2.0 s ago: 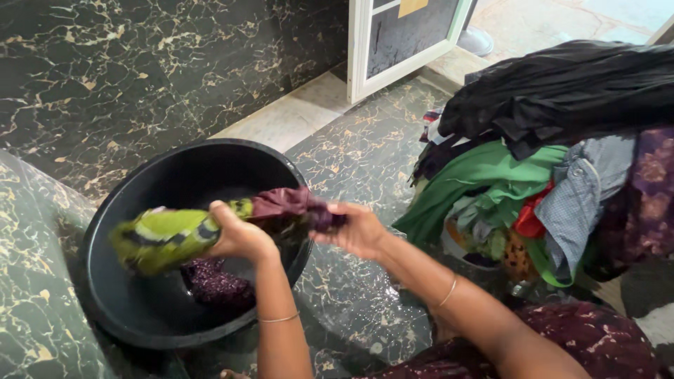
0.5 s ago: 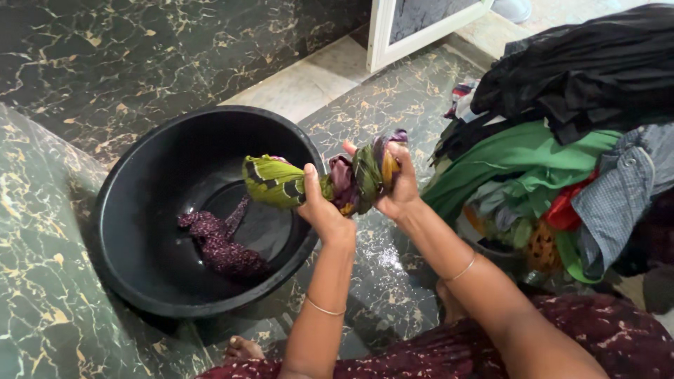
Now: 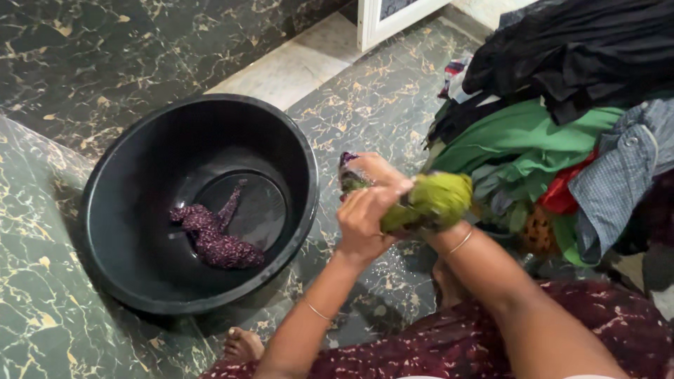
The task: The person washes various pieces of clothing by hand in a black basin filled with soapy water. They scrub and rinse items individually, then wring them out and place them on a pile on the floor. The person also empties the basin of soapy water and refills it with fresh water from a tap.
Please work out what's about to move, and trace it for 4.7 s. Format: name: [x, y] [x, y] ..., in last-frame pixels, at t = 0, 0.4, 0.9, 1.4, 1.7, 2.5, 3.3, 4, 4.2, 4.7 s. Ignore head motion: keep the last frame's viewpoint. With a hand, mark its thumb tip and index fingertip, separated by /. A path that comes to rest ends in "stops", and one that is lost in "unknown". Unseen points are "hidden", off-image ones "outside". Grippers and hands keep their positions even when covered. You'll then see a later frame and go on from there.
green and purple patterned cloth: [405, 200] [407, 192] [404, 174] [419, 230] [370, 263] [400, 259] [368, 246] [348, 218] [260, 152] [181, 218]
left hand: [410, 215]/[395, 184] [406, 209]/[397, 176] [385, 223]/[375, 177] [365, 209]/[415, 230] [379, 222]/[396, 203] [422, 285]/[420, 255] [433, 267]/[445, 256] [397, 259]/[404, 252] [319, 196]/[319, 192] [423, 205]/[425, 178]
right hand: [352, 162]/[351, 168] [363, 169]/[358, 161] [413, 112]/[437, 83] [388, 231]/[387, 204] outside [341, 166]/[351, 179] [321, 201]/[335, 212] [331, 164]/[335, 183] [339, 112]/[329, 113] [535, 29]/[546, 16]

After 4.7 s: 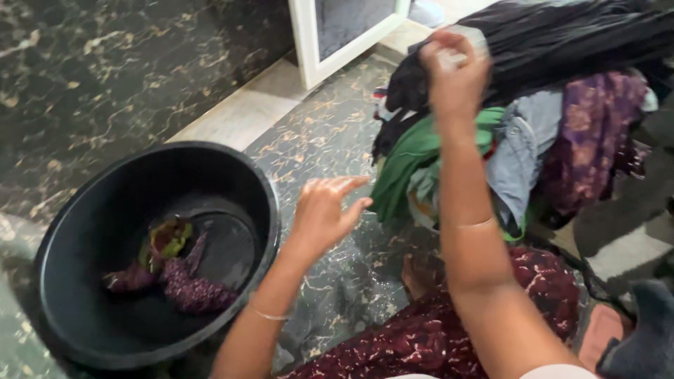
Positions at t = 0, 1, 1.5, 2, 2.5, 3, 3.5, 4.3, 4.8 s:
black garment: [532, 47] [516, 53] [353, 174] hidden [106, 287] [209, 219] [240, 192] [331, 198] [298, 144]
left hand: [367, 203]/[366, 180] [382, 209]/[377, 210] [397, 184]/[387, 148] [249, 192]/[275, 172] [284, 182]/[271, 159] [290, 189]/[256, 143] [181, 142]/[181, 129] [329, 219]/[355, 188] [390, 249]/[411, 209]
right hand: [434, 50]/[440, 40] outside [380, 157]/[430, 144] [333, 83]/[331, 47] [269, 215]/[234, 110] [296, 228]/[276, 176] [306, 201]/[307, 181] [341, 129]/[347, 115] [341, 119]/[350, 92]

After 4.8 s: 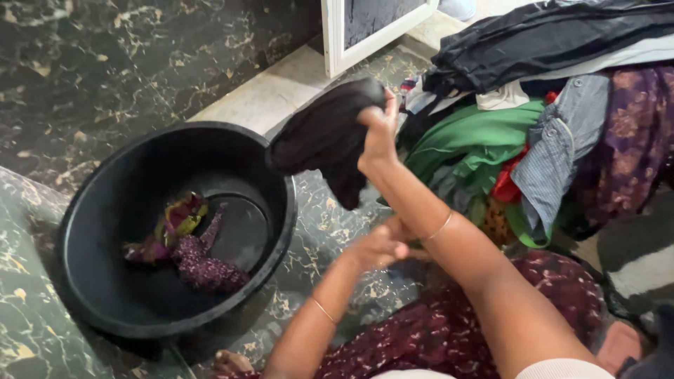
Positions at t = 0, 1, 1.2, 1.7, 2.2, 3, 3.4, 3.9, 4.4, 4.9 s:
black garment: [332, 137] [355, 165] [357, 175] [339, 143] [363, 164] [340, 179] [318, 147] [288, 134] [328, 163] [327, 174]
left hand: [407, 249]/[430, 210] [374, 220]/[385, 196] [375, 205]/[383, 201] [352, 188]/[407, 146] [366, 235]/[401, 220] [354, 190]/[357, 188] [324, 173]/[365, 169] [292, 187]/[233, 139] [406, 224]/[414, 209] [383, 231]/[378, 227]
right hand: [365, 113]/[375, 85] [370, 122]/[371, 94] [354, 118]/[360, 109] [381, 129]/[338, 109] [409, 126]/[391, 110] [336, 148]/[351, 130] [313, 155]/[335, 127] [392, 143]/[375, 125] [325, 161]/[318, 162] [317, 166]/[321, 162]

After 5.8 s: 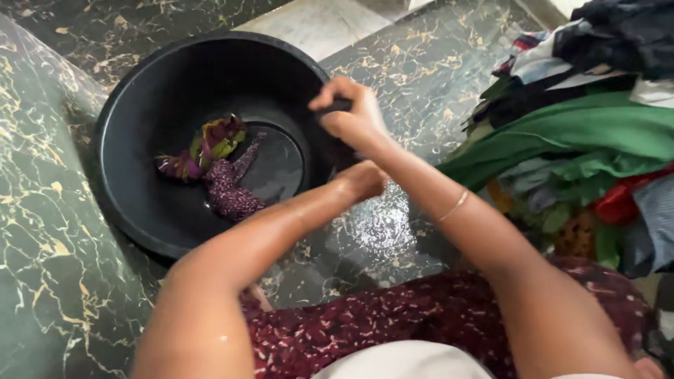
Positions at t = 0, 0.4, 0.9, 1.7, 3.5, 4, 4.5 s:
black garment: [339, 142] [242, 212] stops
large charcoal-black garment: [621, 37] [621, 37] [621, 37] outside [402, 121] [469, 103] hidden
left hand: [380, 186]/[378, 182] [363, 162]/[352, 144] [565, 198]/[571, 165] [566, 151]/[542, 83] [359, 174]/[352, 139] [329, 160]/[318, 148] [408, 176]/[385, 32]
right hand: [330, 115]/[326, 104] [346, 91]/[342, 69] [632, 42]/outside outside outside [601, 43]/outside unknown

